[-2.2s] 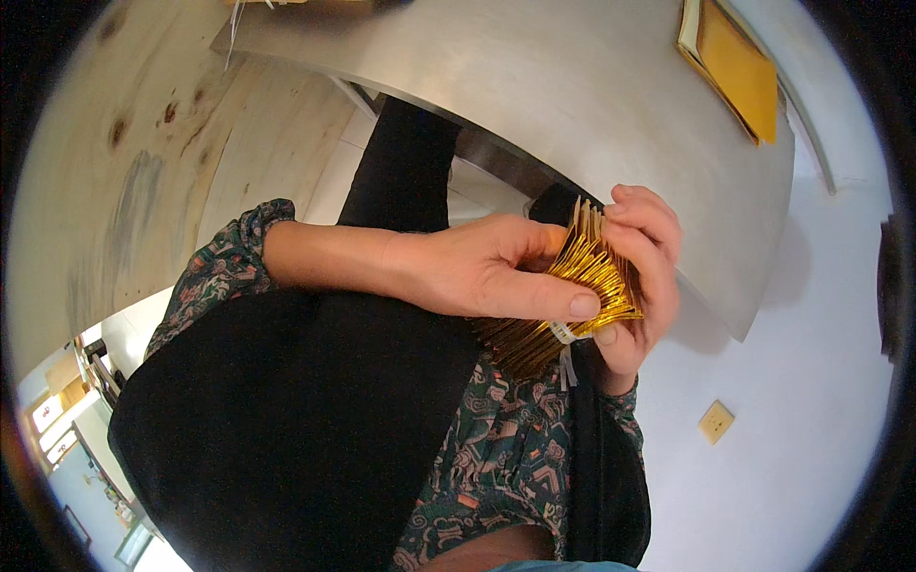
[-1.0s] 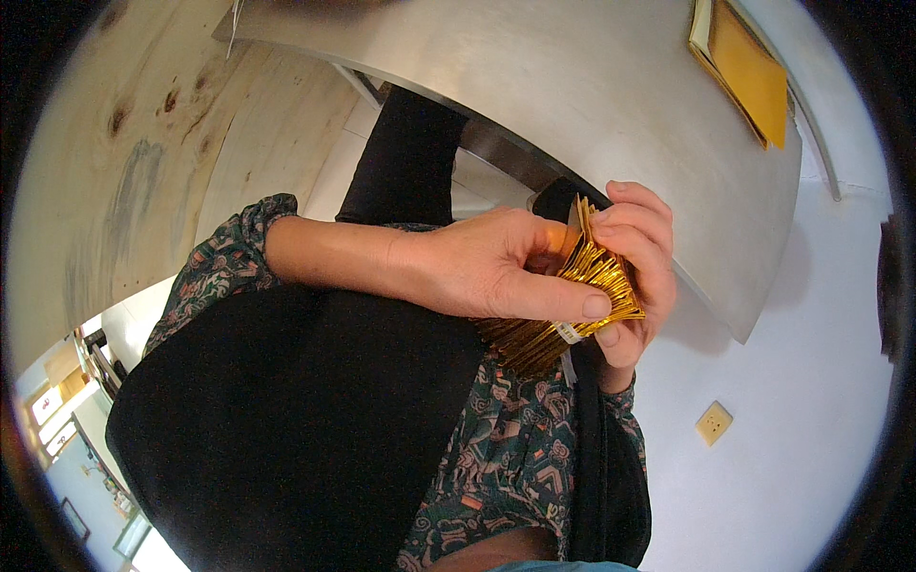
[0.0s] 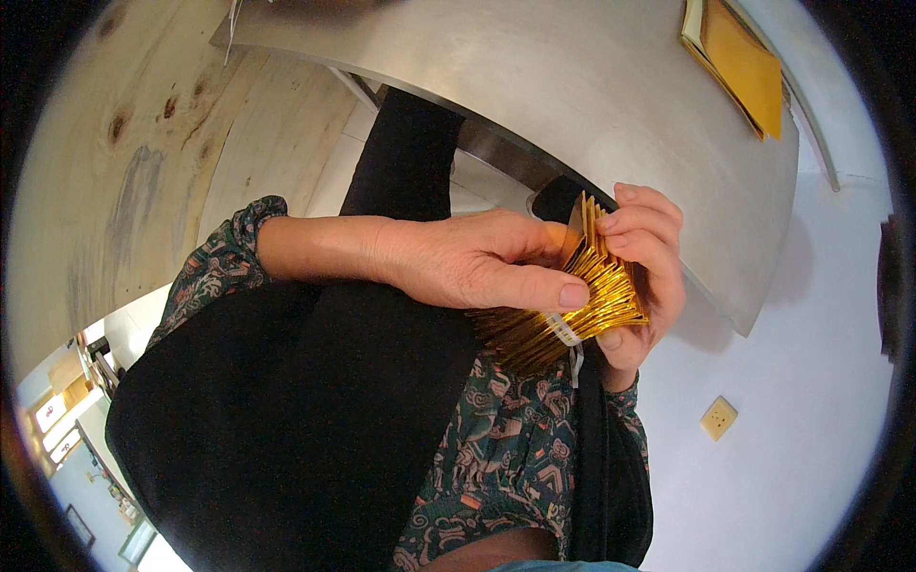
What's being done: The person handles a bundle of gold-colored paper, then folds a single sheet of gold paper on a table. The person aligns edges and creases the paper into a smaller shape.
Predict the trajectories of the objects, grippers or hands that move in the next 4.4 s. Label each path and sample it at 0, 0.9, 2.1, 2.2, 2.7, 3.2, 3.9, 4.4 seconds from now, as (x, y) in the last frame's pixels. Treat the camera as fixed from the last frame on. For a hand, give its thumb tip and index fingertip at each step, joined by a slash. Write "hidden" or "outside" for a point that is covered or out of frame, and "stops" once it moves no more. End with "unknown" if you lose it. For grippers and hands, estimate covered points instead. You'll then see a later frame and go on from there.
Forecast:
tied bundle of folded gold paper: (565, 307) (573, 312) (596, 204) (604, 200) (626, 146) (645, 76) (637, 95) (620, 77)
left hand: (569, 305)/(580, 292) (576, 317)/(578, 302) (607, 237)/(626, 199) (606, 248)/(630, 187) (637, 102)/(654, 137) (601, 40)/(644, 68) (518, 13)/(535, 14) (583, 39)/outside
right hand: (588, 344)/(601, 242) (581, 361)/(594, 232) (645, 236)/(673, 167) (640, 226)/(668, 151) (715, 154)/(707, 80) (609, 144)/(698, 98) (634, 138)/(700, 101) (672, 99)/(692, 63)

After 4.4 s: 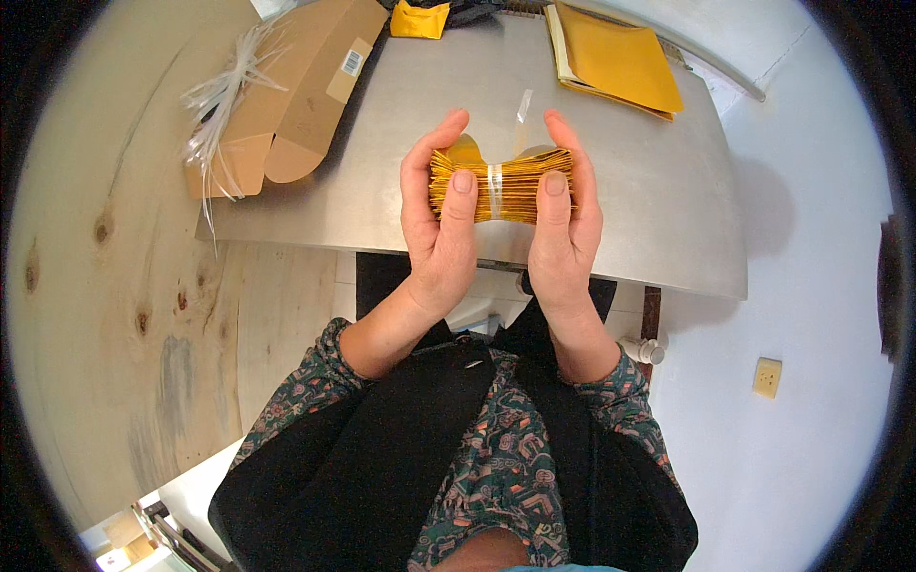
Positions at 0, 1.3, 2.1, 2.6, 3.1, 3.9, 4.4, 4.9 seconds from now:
tied bundle of folded gold paper: (499, 184) (504, 169) (510, 161) (514, 161) (532, 123) (520, 114) (524, 98) (534, 98)
left hand: (458, 175)/(451, 122) (476, 154)/(442, 114) (439, 126)/(481, 114) (445, 118)/(483, 113) (505, 77)/(511, 108) (487, 70)/(510, 108) (468, 77)/(490, 62) (495, 101)/(509, 91)
right hand: (545, 177)/(554, 126) (531, 189)/(558, 127) (520, 182)/(554, 140) (524, 164)/(551, 134) (563, 90)/(542, 118) (548, 144)/(546, 66) (549, 129)/(563, 76) (538, 141)/(573, 75)

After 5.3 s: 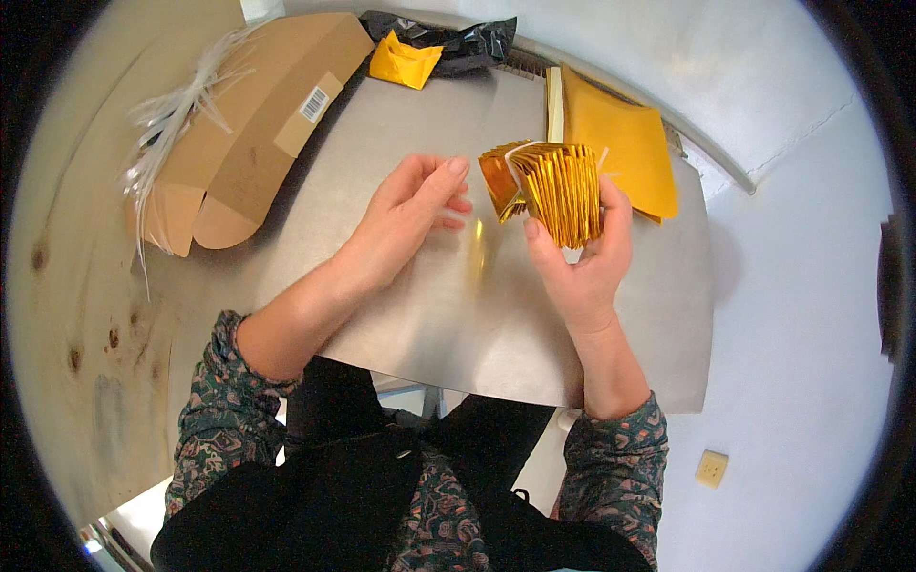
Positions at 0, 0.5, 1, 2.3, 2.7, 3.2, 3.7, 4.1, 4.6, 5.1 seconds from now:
tied bundle of folded gold paper: (544, 189) (474, 271) (420, 316) (413, 339) (418, 337) (401, 333) (411, 324) (426, 317) (451, 364) (466, 366)
left hand: (451, 165)/(478, 190) (439, 212)/(496, 222) (408, 281)/(467, 285) (399, 321)/(472, 300) (409, 326)/(470, 297) (396, 329)/(479, 311) (422, 339)/(485, 298) (445, 324)/(476, 289) (421, 288)/(520, 321) (439, 354)/(469, 352)
right hand: (525, 226)/(580, 177) (474, 344)/(531, 265) (485, 389)/(506, 400) (466, 408)/(479, 418) (476, 405)/(488, 408) (476, 396)/(493, 409) (484, 384)/(496, 394) (490, 412)/(508, 431) (472, 413)/(493, 338) (493, 389)/(499, 339)

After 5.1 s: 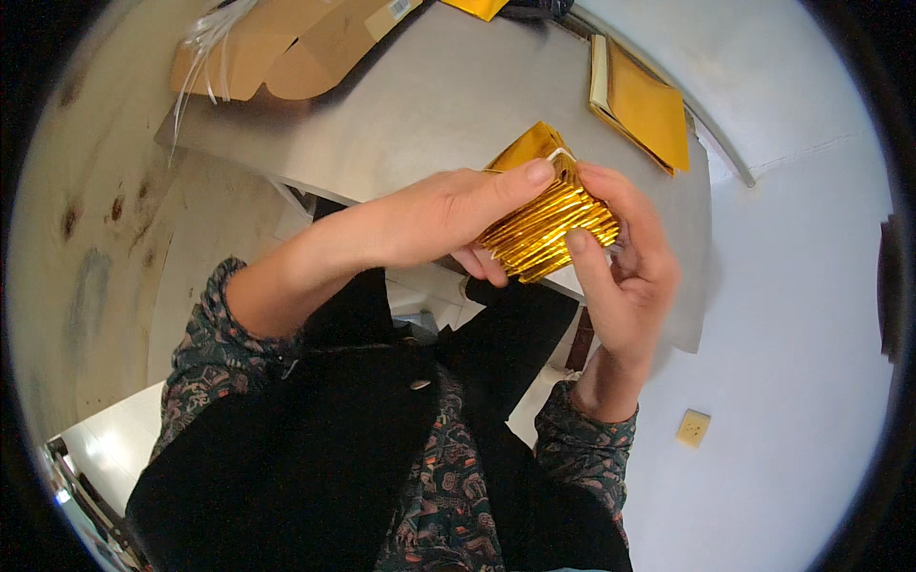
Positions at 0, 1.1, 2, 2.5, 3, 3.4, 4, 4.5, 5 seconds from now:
tied bundle of folded gold paper: (547, 206) (507, 289) (507, 297) (504, 298) (508, 301) (520, 326) (525, 325) (540, 327) (537, 334)
left hand: (546, 169)/(531, 216) (514, 289)/(550, 205) (515, 300)/(567, 216) (517, 299)/(564, 219) (511, 300)/(564, 217) (489, 300)/(554, 238) (485, 300)/(554, 245) (498, 320)/(555, 247) (501, 325)/(570, 256)
right hand: (569, 230)/(587, 175) (475, 400)/(581, 202) (462, 389)/(573, 207) (456, 381)/(567, 209) (488, 314)/(569, 217) (497, 301)/(550, 232) (505, 292)/(558, 223) (503, 288)/(552, 235) (502, 295)/(545, 237)

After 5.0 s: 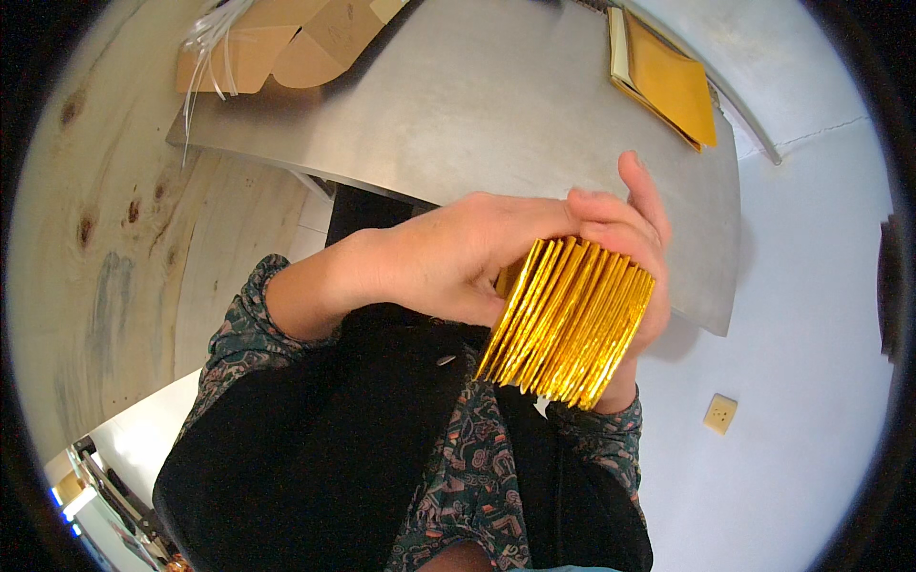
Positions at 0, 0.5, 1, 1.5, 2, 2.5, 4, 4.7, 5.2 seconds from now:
tied bundle of folded gold paper: (565, 320) (567, 305) (569, 209) (546, 154) (583, 196) (595, 194) (580, 180) (584, 200) (605, 199)
left hand: (529, 310)/(599, 238) (540, 318)/(594, 236) (542, 183)/(605, 149) (525, 127)/(520, 55) (564, 211)/(543, 80) (599, 248)/(574, 68) (514, 224)/(521, 110) (542, 220)/(536, 76) (578, 281)/(553, 80)
right hand: (529, 280)/(572, 219) (526, 284)/(582, 209) (516, 276)/(634, 160) (551, 235)/(634, 143) (667, 221)/(668, 149) (682, 226)/(674, 158) (590, 269)/(685, 139) (630, 263)/(692, 164) (657, 263)/(710, 171)

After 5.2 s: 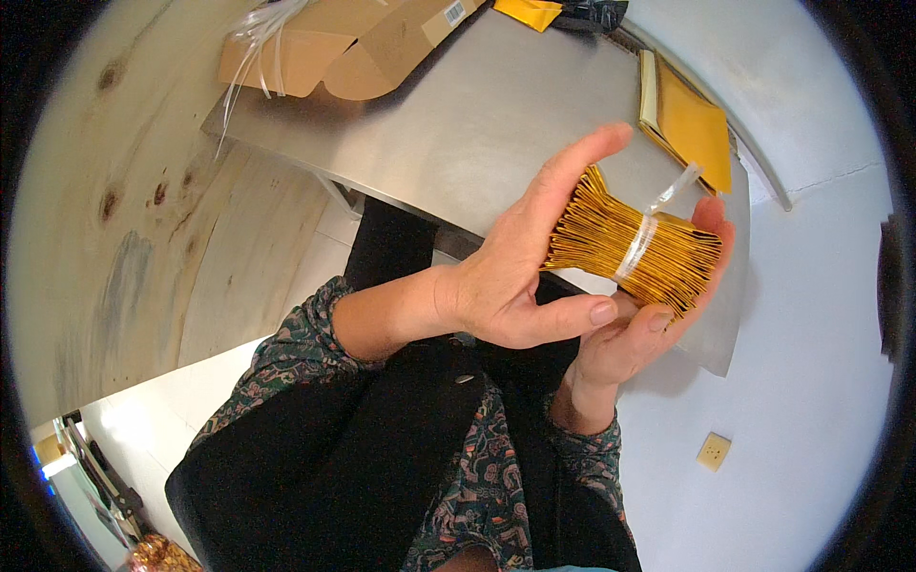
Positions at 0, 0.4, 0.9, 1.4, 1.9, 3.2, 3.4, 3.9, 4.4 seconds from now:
tied bundle of folded gold paper: (633, 245) (631, 244) (623, 245) (606, 236) (600, 236) (624, 254) (624, 266) (600, 257) (600, 262)
left hand: (602, 316)/(600, 132) (598, 313)/(599, 120) (602, 324)/(597, 134) (579, 261)/(571, 151) (539, 232)/(565, 164) (615, 332)/(613, 194) (615, 324)/(605, 219) (576, 328)/(572, 198) (578, 319)/(571, 193)
right hand: (674, 306)/(725, 223) (674, 302)/(723, 228) (644, 293)/(710, 226) (622, 293)/(676, 205) (590, 318)/(666, 208) (648, 303)/(679, 270) (657, 317)/(680, 277) (582, 355)/(659, 223) (567, 320)/(646, 260)

